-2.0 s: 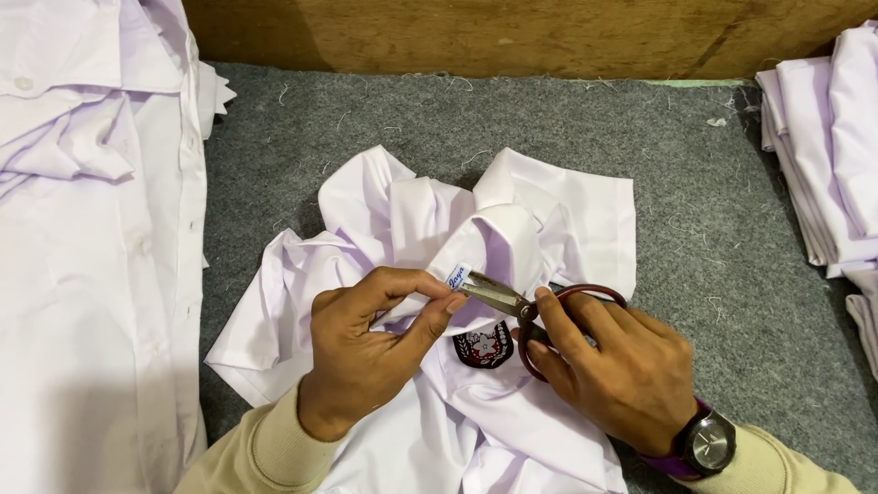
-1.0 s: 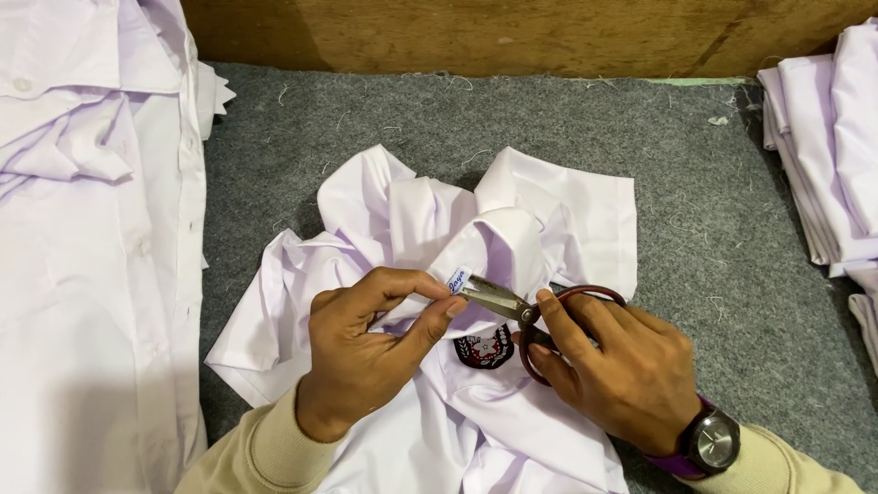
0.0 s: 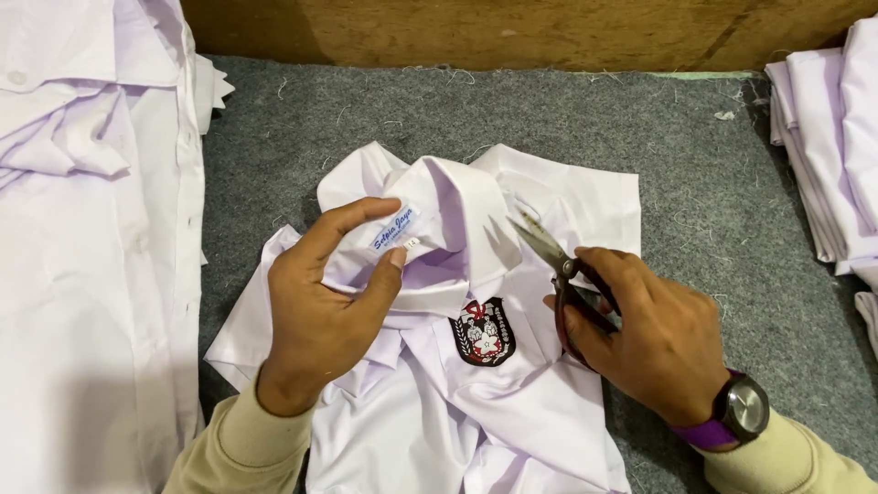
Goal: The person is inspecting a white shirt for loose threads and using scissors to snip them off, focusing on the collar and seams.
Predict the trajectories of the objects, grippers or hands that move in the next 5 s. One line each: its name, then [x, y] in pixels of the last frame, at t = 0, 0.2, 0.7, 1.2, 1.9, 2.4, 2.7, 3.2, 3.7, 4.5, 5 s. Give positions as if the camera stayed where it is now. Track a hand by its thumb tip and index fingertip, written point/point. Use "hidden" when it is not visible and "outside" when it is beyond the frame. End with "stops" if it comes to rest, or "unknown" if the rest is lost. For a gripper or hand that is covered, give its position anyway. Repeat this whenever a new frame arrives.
white short-sleeved shirt with crest badge: [432, 322] [435, 322] [436, 326] [499, 301] [447, 315] [437, 317] [437, 320] [462, 314] [433, 324] stops
red-handled scissors: [569, 269] [583, 257] [682, 187] [668, 178] [556, 295] [555, 300] [553, 300] [587, 270] [584, 279] [669, 176] [682, 193]
left hand: [400, 248]/[392, 206] [391, 268]/[403, 204] [388, 235]/[391, 218] [481, 302]/[469, 298] [480, 317]/[476, 259] [481, 324]/[459, 268] [481, 325]/[450, 266] [432, 318]/[462, 247] [381, 238]/[395, 206] [401, 277]/[409, 220] [366, 266]/[384, 197]
right hand: [569, 307]/[585, 256] [576, 291]/[602, 244] [688, 216]/[696, 181] [666, 216]/[711, 169] [579, 311]/[584, 280] [583, 314]/[582, 288] [582, 311]/[582, 291] [595, 293]/[608, 255] [588, 313]/[603, 263] [670, 211]/[689, 167] [670, 225]/[699, 209]

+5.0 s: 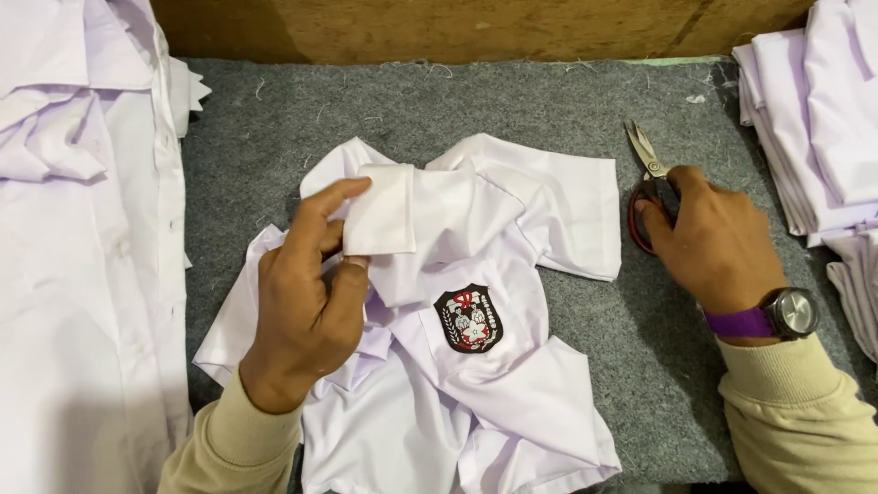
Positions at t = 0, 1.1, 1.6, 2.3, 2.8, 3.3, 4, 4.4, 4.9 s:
red-handled scissors: [657, 176] [656, 176] [656, 176] [652, 165] [654, 173] [658, 176] [677, 154] [535, 301] [527, 304]
left hand: [348, 258]/[363, 189] [344, 225]/[335, 180] [347, 239]/[367, 202] [368, 242]/[358, 190] [389, 269]/[335, 322] [409, 253]/[364, 212] [415, 265]/[386, 237] [426, 280]/[402, 243] [421, 284]/[420, 270]
right hand: [647, 207]/[673, 190] [722, 134]/[748, 127] [637, 186]/[638, 166] [598, 210]/[610, 163] [630, 188]/[637, 156] [668, 193]/[680, 167] [676, 203]/[709, 147] [554, 336]/[542, 267] [545, 339]/[533, 276]

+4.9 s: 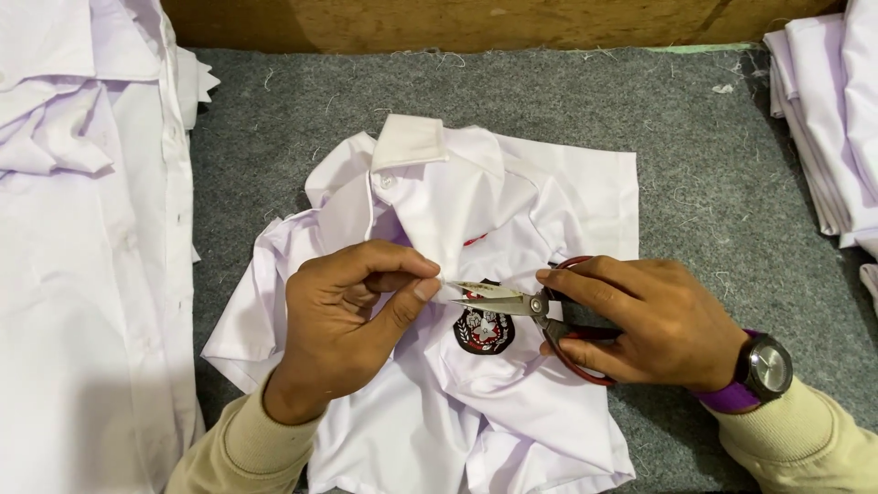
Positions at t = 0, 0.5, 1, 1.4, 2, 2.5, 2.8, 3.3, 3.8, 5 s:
white short-sleeved shirt with crest badge: [439, 316] [439, 316] [439, 316] [440, 319] [441, 324] [443, 327] [442, 332] [443, 331] [443, 332] [451, 341]
red-handled scissors: [540, 306] [541, 307] [540, 304] [541, 312] [545, 333] [554, 342] [554, 349] [551, 353] [546, 358] [544, 375]
left hand: [431, 285]/[430, 270] [435, 283]/[430, 267] [433, 283]/[428, 268] [440, 292]/[436, 275] [444, 298]/[437, 278] [449, 306]/[424, 258] [447, 310]/[426, 259] [448, 311]/[423, 255] [446, 312]/[420, 252] [451, 312]/[456, 297]
right hand: [558, 343]/[548, 277] [558, 343]/[552, 278] [557, 341]/[552, 277] [566, 348]/[542, 285] [571, 379]/[533, 324] [617, 354]/[537, 369] [616, 351]/[535, 380] [612, 355]/[540, 389] [605, 368]/[534, 388] [591, 407]/[530, 405]

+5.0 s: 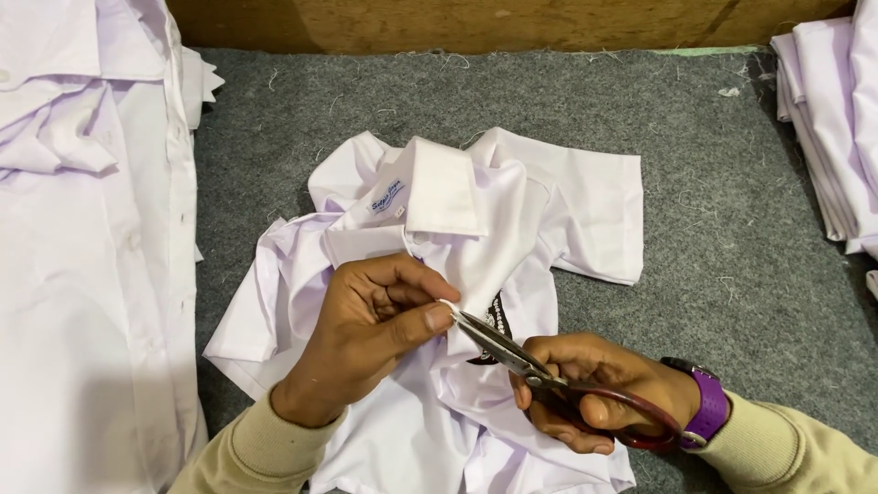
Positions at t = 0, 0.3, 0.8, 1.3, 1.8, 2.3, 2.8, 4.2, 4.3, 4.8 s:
white short-sleeved shirt with crest badge: [450, 343] [449, 345] [474, 295] [473, 296] [474, 296] [477, 293] [473, 295] [472, 296] [473, 296] [468, 313]
red-handled scissors: [543, 379] [550, 377] [550, 380] [549, 380] [547, 381] [547, 381] [546, 380] [542, 387] [544, 387] [580, 359]
left hand: [451, 314]/[456, 299] [454, 322]/[437, 270] [466, 340]/[463, 306] [473, 344]/[467, 310] [472, 351]/[467, 310] [471, 344]/[470, 304] [466, 348]/[467, 313] [470, 350]/[474, 315] [477, 354]/[477, 322] [468, 341]/[464, 301]
right hand: [589, 411]/[528, 408] [609, 392]/[539, 412] [605, 399]/[542, 411] [600, 401]/[540, 412] [597, 408]/[536, 414] [600, 409]/[536, 411] [601, 408]/[534, 413] [608, 431]/[521, 428] [613, 423]/[528, 434] [560, 418]/[556, 332]

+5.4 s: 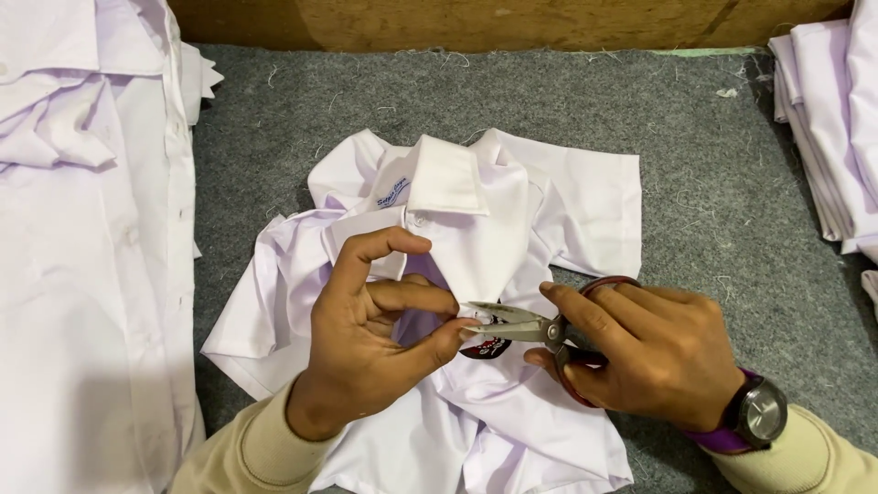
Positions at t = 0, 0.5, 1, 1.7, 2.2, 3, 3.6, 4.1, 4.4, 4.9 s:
white short-sleeved shirt with crest badge: [464, 295] [464, 293] [465, 295] [468, 300] [467, 271] [461, 297] [461, 314] [455, 322] [458, 300] [462, 300]
red-handled scissors: [556, 332] [553, 330] [551, 332] [566, 326] [676, 248] [702, 212] [590, 336] [582, 324] [579, 325] [573, 344]
left hand: [468, 329]/[425, 248] [475, 335]/[445, 280] [473, 333]/[455, 291] [473, 325]/[430, 264] [466, 308]/[468, 293] [457, 322]/[464, 318] [469, 329]/[449, 300] [443, 301]/[448, 300] [450, 321]/[450, 317] [453, 326]/[450, 321]
right hand: [535, 349]/[552, 287] [538, 350]/[553, 289] [534, 352]/[557, 291] [532, 353]/[566, 292] [665, 250]/[620, 239] [743, 231]/[638, 206] [561, 370]/[566, 304] [561, 362]/[568, 294] [561, 364]/[565, 295] [554, 381]/[546, 312]

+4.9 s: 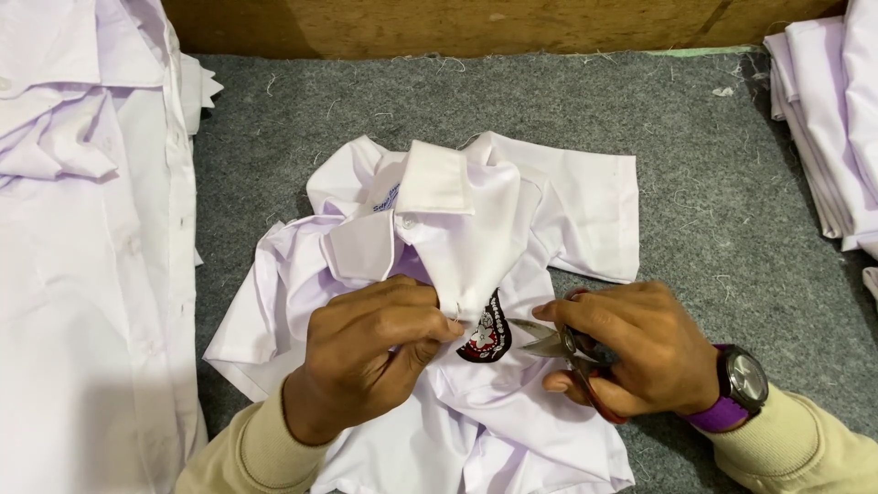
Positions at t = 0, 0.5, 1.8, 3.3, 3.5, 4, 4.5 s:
white short-sleeved shirt with crest badge: [456, 302] [460, 288] [445, 326] [454, 297] [454, 297] [455, 300] [463, 289]
red-handled scissors: [569, 344] [557, 338] [544, 335] [544, 342] [545, 353] [552, 362] [551, 365]
left hand: [447, 328]/[444, 324] [455, 320]/[453, 302] [456, 303]/[426, 264] [461, 325]/[414, 259] [463, 326]/[416, 259] [464, 332]/[425, 272] [476, 338]/[465, 306]
right hand: [551, 381]/[542, 313] [538, 368]/[542, 306] [534, 371]/[533, 308] [543, 389]/[530, 327] [552, 405]/[515, 352] [581, 411]/[523, 390] [599, 408]/[531, 406]

